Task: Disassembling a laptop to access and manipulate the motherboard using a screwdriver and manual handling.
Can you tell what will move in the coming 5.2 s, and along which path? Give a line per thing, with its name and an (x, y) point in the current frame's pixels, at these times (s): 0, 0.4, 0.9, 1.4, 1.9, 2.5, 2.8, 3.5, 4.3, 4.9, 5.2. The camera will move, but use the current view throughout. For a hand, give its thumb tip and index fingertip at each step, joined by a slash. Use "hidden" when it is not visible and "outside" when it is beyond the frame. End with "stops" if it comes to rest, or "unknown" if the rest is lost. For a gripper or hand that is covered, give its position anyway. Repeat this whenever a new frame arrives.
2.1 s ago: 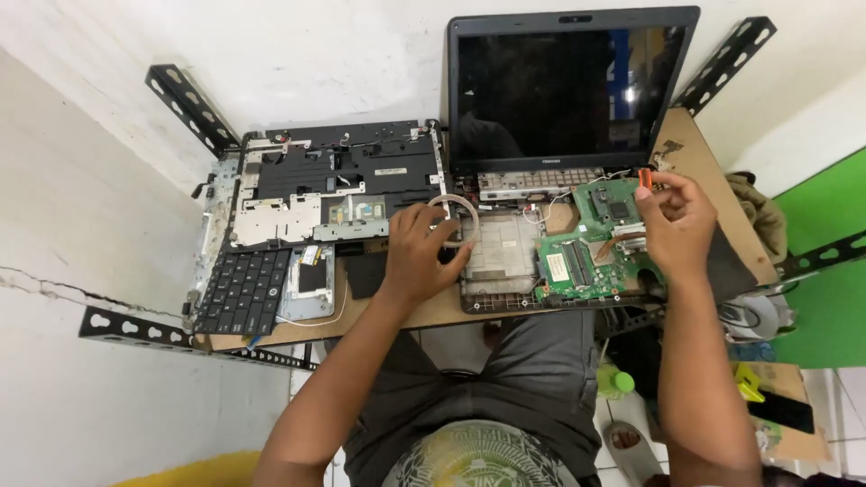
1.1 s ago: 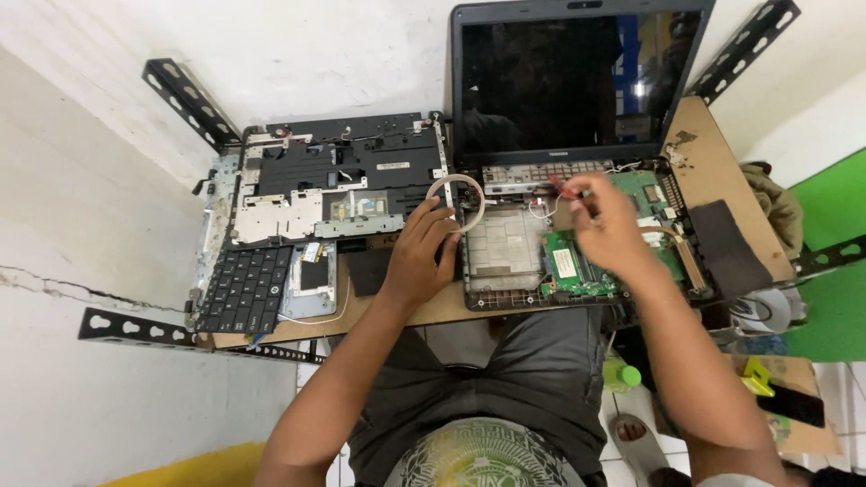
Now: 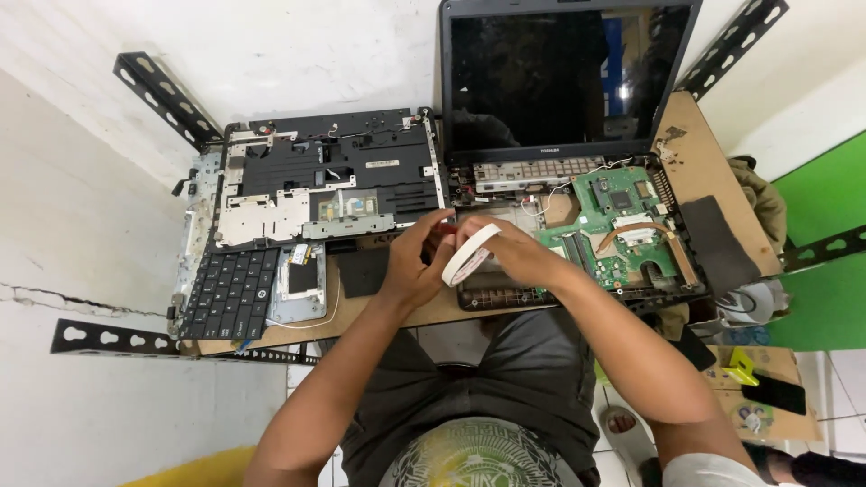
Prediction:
roll of white tape: (470, 254) (551, 241) (865, 206) outside (828, 248) (774, 268) stops
red-handled screwdriver: (445, 230) (432, 223) (434, 226) (449, 227) (443, 225) (418, 207) (441, 190) (426, 224) (389, 215) (369, 210) (365, 212)
left hand: (450, 238)/(451, 213) (420, 219)/(425, 215) (423, 220)/(430, 219) (441, 223)/(446, 220) (435, 220)/(442, 218) (427, 209)/(427, 200) (440, 199)/(440, 194) (426, 238)/(425, 217) (385, 235)/(380, 218) (353, 217)/(354, 207) (349, 213)/(348, 201)
right hand: (469, 222)/(457, 254) (562, 221)/(547, 235) outside outside (814, 250)/outside (691, 222)/(697, 213) (660, 204)/(671, 188) (643, 212)/(663, 186) (651, 211)/(658, 193) stops

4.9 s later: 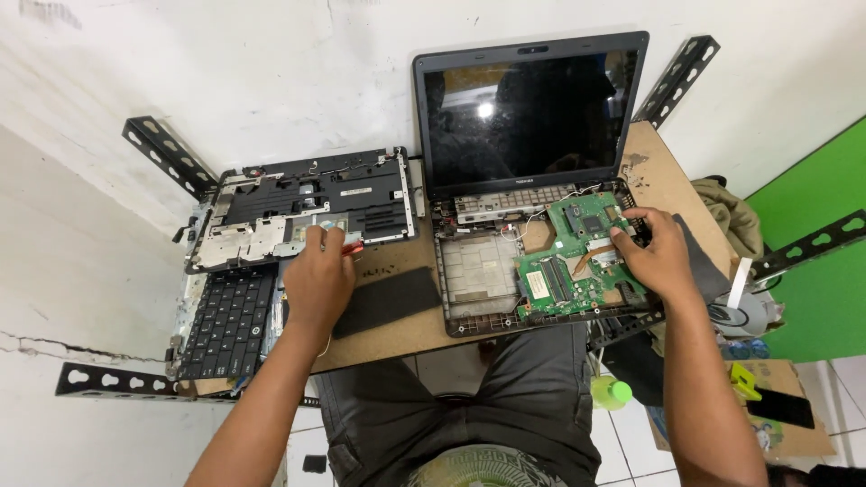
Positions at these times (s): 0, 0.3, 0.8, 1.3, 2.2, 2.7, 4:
red-handled screwdriver: (353, 249) (350, 251) (347, 259) (351, 258) (330, 244) (412, 252) (433, 275)
left hand: (338, 256)/(338, 247) (334, 253)/(333, 242) (338, 262)/(334, 253) (338, 262)/(336, 242) (329, 272)/(317, 250) (422, 257)/(407, 257) (438, 277)/(430, 290)

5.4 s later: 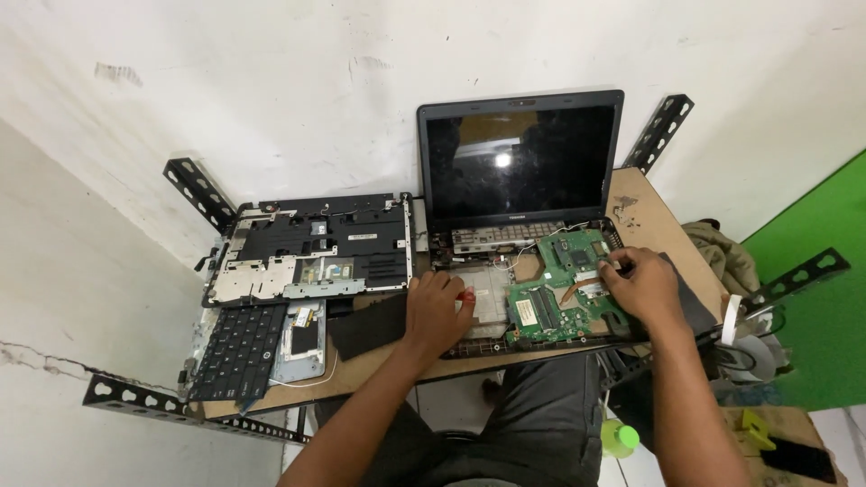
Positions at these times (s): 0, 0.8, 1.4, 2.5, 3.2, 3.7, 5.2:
red-handled screwdriver: (465, 296) (466, 302) (471, 306) (513, 327) (511, 323) (511, 322) (513, 335)
left hand: (470, 292)/(460, 298) (468, 295)/(459, 304) (473, 300)/(462, 305) (526, 329)/(514, 300) (520, 327)/(516, 298) (518, 322)/(517, 302) (537, 343)/(518, 314)
right hand: (602, 269)/(610, 262) (605, 270)/(614, 264) (605, 269)/(609, 265) (605, 268)/(606, 266) (613, 264)/(613, 265) (620, 262)/(620, 262) (627, 257)/(625, 260)

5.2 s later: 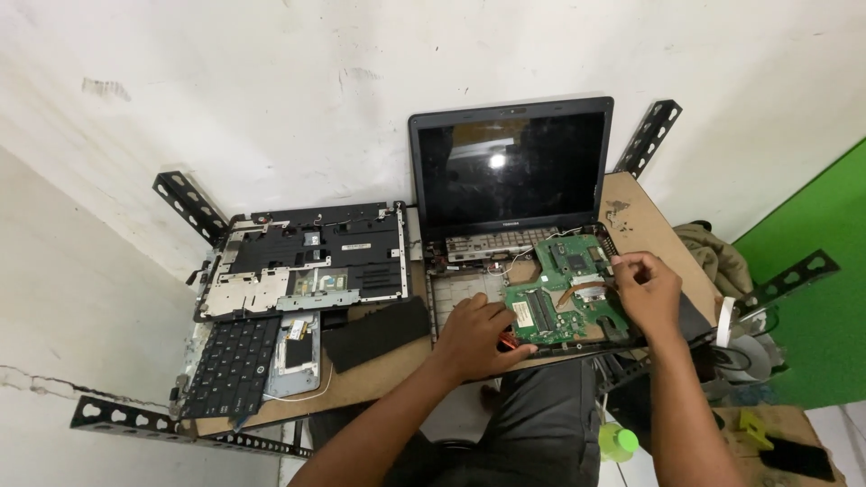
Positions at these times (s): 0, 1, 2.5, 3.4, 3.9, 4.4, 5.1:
red-handled screwdriver: (510, 341) (509, 343) (514, 341) (512, 342) (517, 329) (547, 281) (628, 226)
left hand: (535, 349)/(514, 320) (533, 350)/(515, 321) (539, 348)/(518, 324) (539, 351)/(519, 317) (504, 315)/(506, 284) (530, 328)/(517, 276) (523, 331)/(521, 301)
right hand: (622, 260)/(620, 263) (616, 264)/(610, 261) (600, 237)/(604, 249) (599, 258)/(606, 252) (508, 339)/(492, 320) (542, 288)/(541, 273) (622, 234)/(628, 214)

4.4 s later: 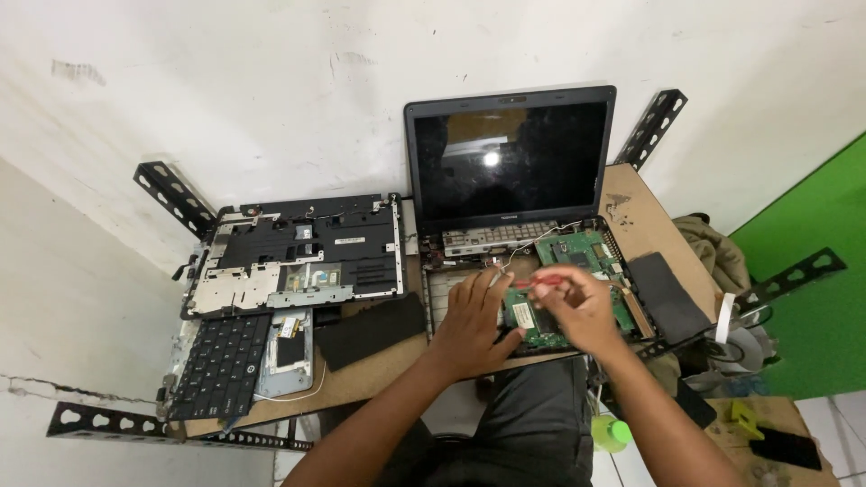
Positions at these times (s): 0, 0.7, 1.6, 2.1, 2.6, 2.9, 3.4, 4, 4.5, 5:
red-handled screwdriver: (544, 280) (628, 223) (620, 224) (540, 249) (597, 232) (631, 269) (646, 279) (663, 290) (672, 274) (684, 268)
dark grey cloth: (667, 296) (667, 296) (667, 296) (667, 296) (667, 296) (667, 296) (657, 272) (658, 276) (647, 272) (631, 269)
left hand: (527, 329)/(514, 276) (519, 331)/(517, 301) (517, 328)/(513, 296) (519, 329)/(512, 292) (518, 327)/(511, 292) (517, 329)/(510, 293) stops
right hand: (539, 287)/(538, 272) (621, 232)/(628, 211) (621, 238)/(615, 212) (540, 259)/(540, 246) (593, 239)/(594, 236) (622, 253)/(621, 250) (640, 281)/(641, 271) (644, 293)/(661, 258) (656, 272)/(683, 221) (660, 255)/(661, 244)

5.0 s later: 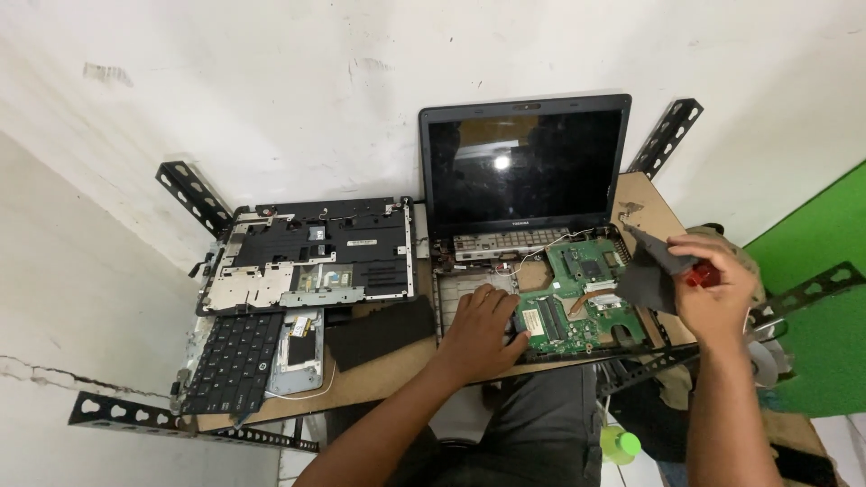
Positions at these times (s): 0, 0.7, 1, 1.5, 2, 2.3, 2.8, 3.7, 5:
red-handled screwdriver: (698, 276) (562, 300) (573, 279) (555, 297) (544, 298) (540, 296) hidden hidden hidden
dark grey cloth: (652, 271) (538, 309) (523, 294) (525, 308) (518, 300) (508, 298) (508, 307) (510, 318) (610, 292)
left hand: (528, 336)/(518, 303) (522, 316)/(510, 270) (504, 303)/(502, 287) (496, 297)/(513, 290) (505, 302)/(513, 289) (506, 299)/(504, 282) (498, 308)/(505, 293) (504, 302)/(495, 296) (487, 308)/(508, 306)
right hand: (675, 263)/(676, 252) (539, 311)/(539, 314) (553, 280)/(542, 257) (520, 286)/(510, 285) (519, 308)/(517, 295) (512, 308)/(513, 291) (517, 285)/(504, 269) (498, 327)/(476, 290) (609, 293)/(601, 282)

